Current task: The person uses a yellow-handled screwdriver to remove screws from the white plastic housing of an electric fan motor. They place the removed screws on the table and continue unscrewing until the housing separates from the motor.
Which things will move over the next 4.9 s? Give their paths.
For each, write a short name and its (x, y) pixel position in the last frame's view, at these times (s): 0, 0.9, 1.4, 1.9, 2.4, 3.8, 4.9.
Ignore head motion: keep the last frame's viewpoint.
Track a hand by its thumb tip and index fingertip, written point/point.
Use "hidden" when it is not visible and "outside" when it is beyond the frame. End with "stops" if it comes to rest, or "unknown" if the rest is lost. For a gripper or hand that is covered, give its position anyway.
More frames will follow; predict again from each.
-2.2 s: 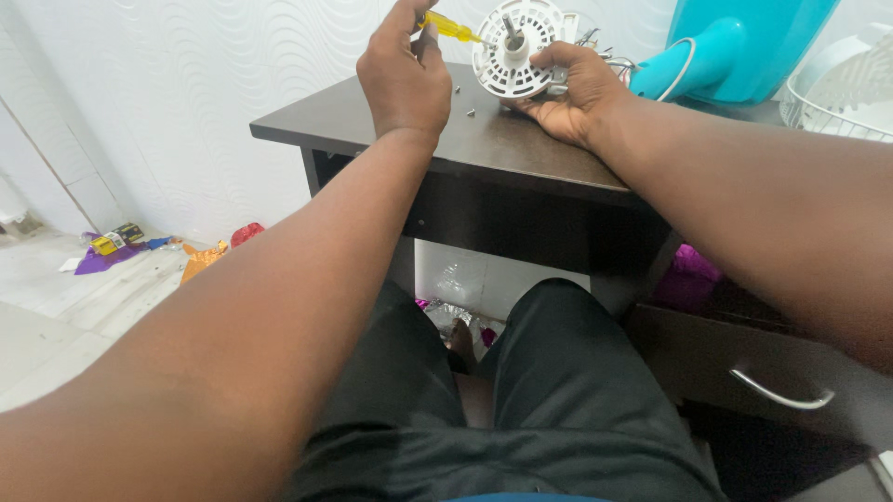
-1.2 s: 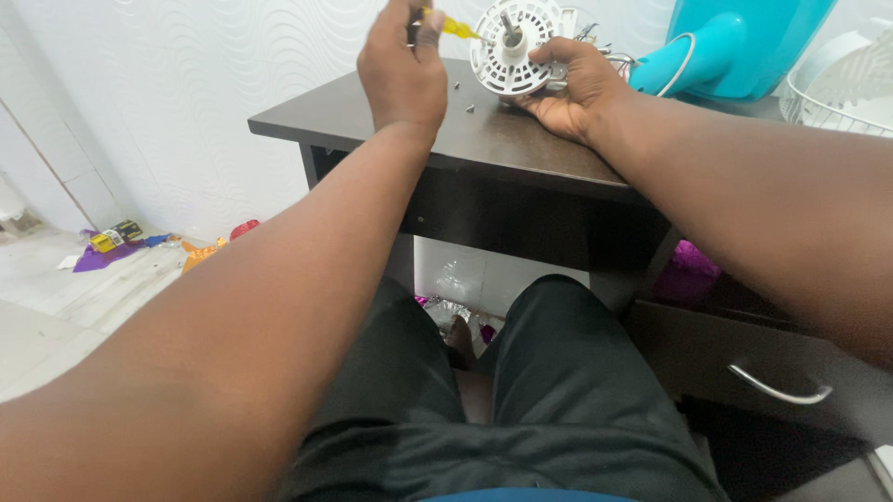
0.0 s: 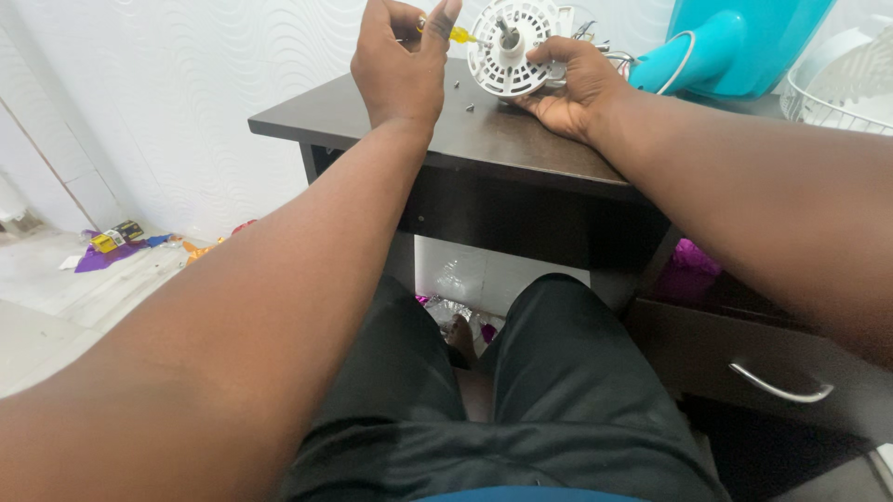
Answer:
left hand: (454, 4)/(420, 28) (460, 11)/(426, 28) (456, 14)/(428, 16) (441, 28)/(437, 12) (426, 32)/outside (442, 7)/(417, 24) (437, 26)/(433, 7)

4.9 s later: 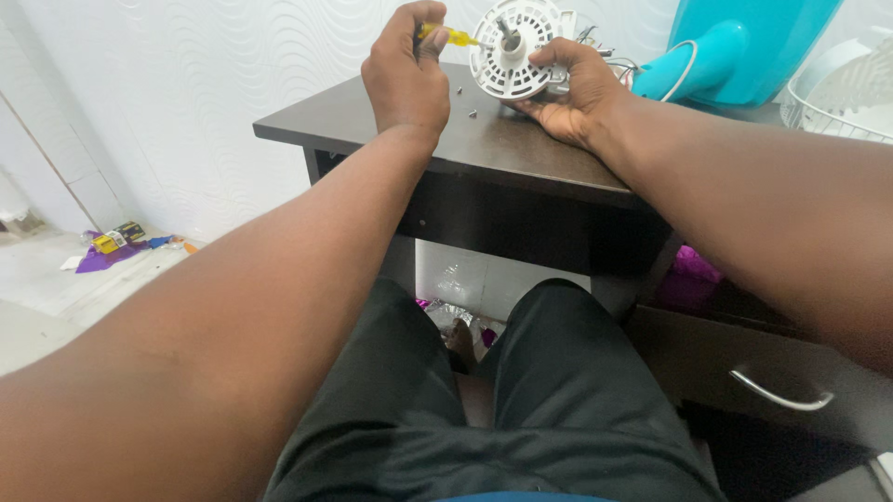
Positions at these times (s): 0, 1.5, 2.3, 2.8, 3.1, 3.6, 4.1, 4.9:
left hand: (441, 31)/(437, 12) (456, 11)/(432, 39) (459, 13)/(434, 40) (463, 16)/(437, 43) (458, 17)/(440, 32) (453, 28)/(443, 23) (447, 36)/(446, 19) (452, 13)/(437, 30)

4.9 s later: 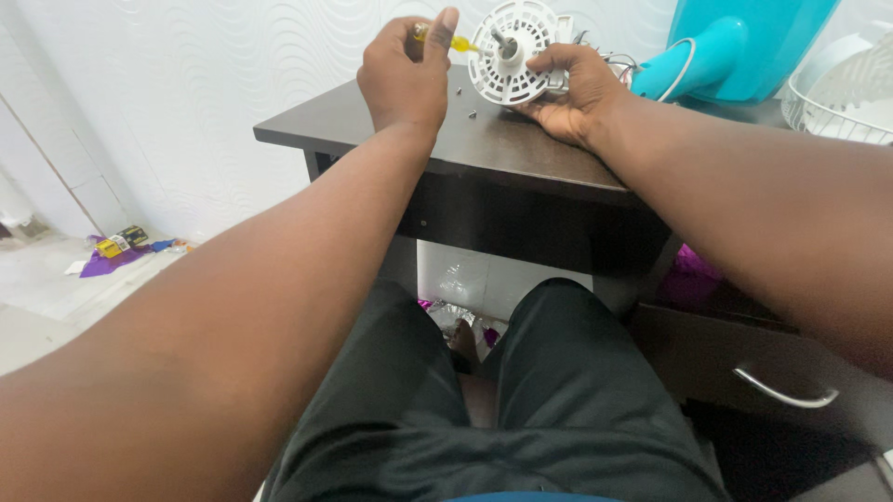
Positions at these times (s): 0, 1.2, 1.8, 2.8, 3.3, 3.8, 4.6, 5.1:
left hand: (450, 16)/(436, 33) (458, 17)/(437, 58) (449, 22)/(437, 50) (450, 32)/(435, 40) (447, 50)/(444, 38) (448, 19)/(424, 41) (452, 20)/(427, 44) (453, 22)/(431, 42)

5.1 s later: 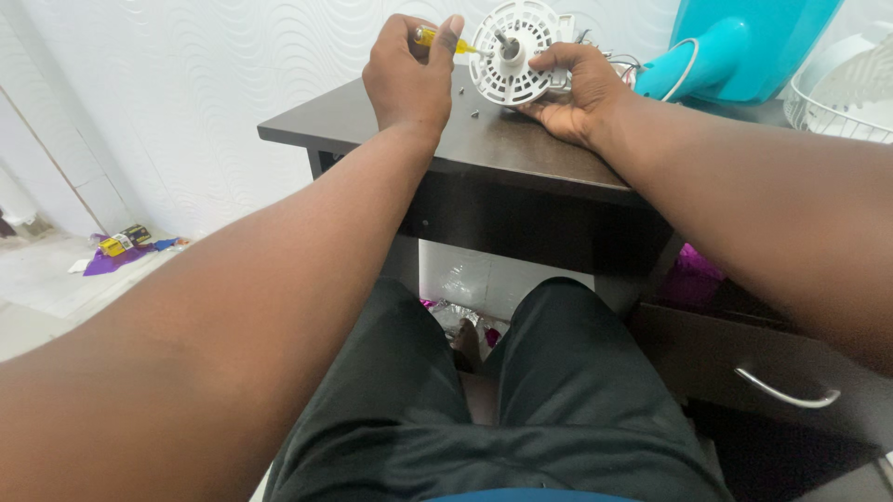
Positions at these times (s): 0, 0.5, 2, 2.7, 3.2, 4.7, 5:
yellow-handled screwdriver: (456, 45) (458, 46) (457, 39) (415, 47) (397, 49) (371, 47) (358, 40)
fan motor with white plastic housing: (515, 53) (514, 53) (519, 49) (511, 50) (514, 50) (541, 51) (541, 51)
small metal screw: (486, 54) (486, 54) hidden hidden hidden hidden (399, 106)
left hand: (456, 21)/(434, 41) (461, 28)/(441, 33) (449, 34)/(443, 32) (408, 41)/(394, 45) (390, 63)/(383, 64) (401, 70)/(392, 88) (382, 65)/(383, 82)
right hand: (534, 60)/(525, 46) (535, 60)/(527, 47) (539, 56)/(528, 42) (533, 53)/(534, 54) (535, 47)/(536, 48) (565, 52)/(555, 54) (564, 51)/(556, 53)

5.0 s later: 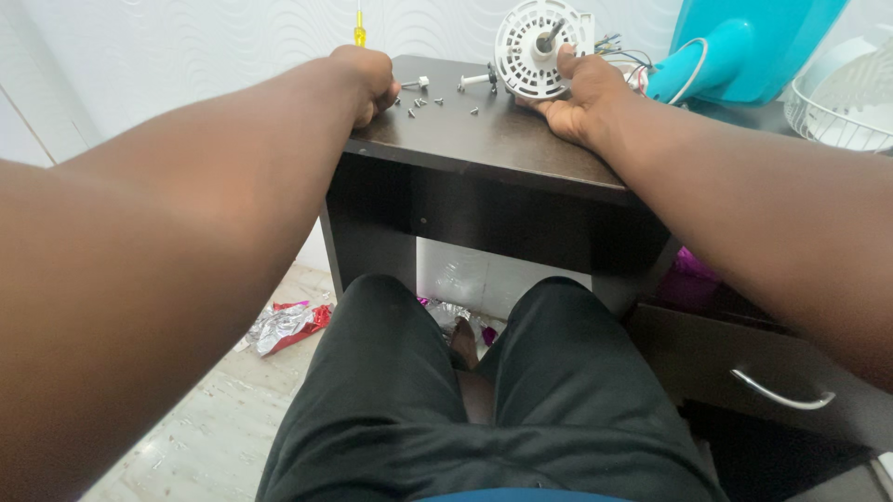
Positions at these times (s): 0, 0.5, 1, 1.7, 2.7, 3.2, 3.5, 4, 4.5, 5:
yellow-handled screwdriver: (360, 35) (332, 23) (357, 16) (416, 36) (468, 68) (468, 53) (468, 44) (468, 26) (469, 28) (475, 30)
left hand: (383, 60)/(384, 78) (361, 41)/(371, 62) (368, 14)/(374, 47) (415, 52)/(398, 54) (299, 144)/(292, 150) (315, 133)/(309, 143) (443, 58)/(442, 70) (475, 37)/(461, 28) (485, 35)/(475, 37) (487, 44)/(482, 43)
right hand: (567, 49)/(558, 50) (568, 48)/(559, 50) (576, 46)/(565, 51) (572, 45)/(564, 41) (577, 51)/(564, 53) (572, 55)/(560, 56) (577, 46)/(565, 45) (567, 41)/(563, 36) (561, 40)/(568, 30) (551, 39)/(559, 33)

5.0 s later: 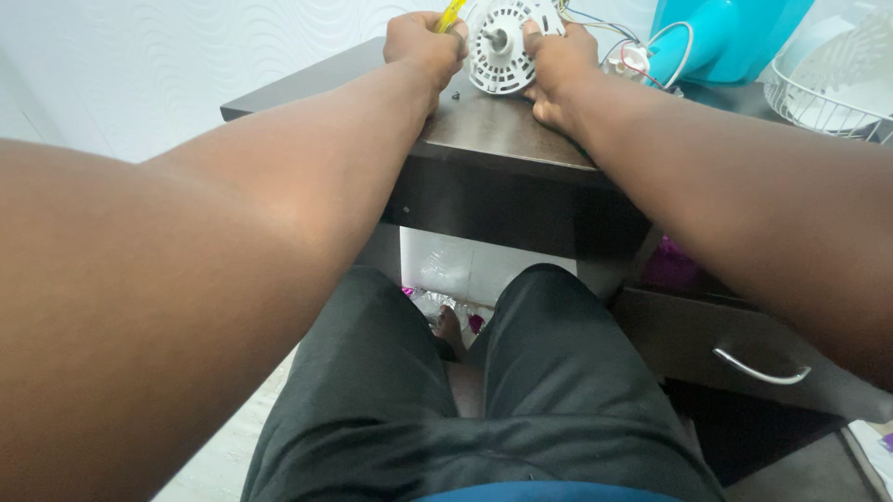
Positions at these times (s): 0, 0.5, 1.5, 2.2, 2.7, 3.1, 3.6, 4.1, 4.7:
yellow-handled screwdriver: (449, 17) (447, 13) (461, 14) (467, 18) (451, 10) (474, 6) (488, 11) (458, 13) (452, 18)
left hand: (463, 31)/(457, 30) (467, 20)/(456, 18) (469, 22)/(454, 21) (467, 37)/(459, 27) (453, 26)/(446, 20) (465, 20)/(465, 6) (487, 21)/(484, 13) (462, 22)/(461, 18) (466, 17)/(453, 22)
right hand: (527, 25)/(535, 19) (526, 35)/(527, 33) (543, 66)/(565, 65) (552, 72)/(560, 68) (554, 59)/(557, 59) (557, 39)/(568, 42) (500, 20)/(504, 25) (537, 7)/(535, 19) (523, 27)/(529, 21)

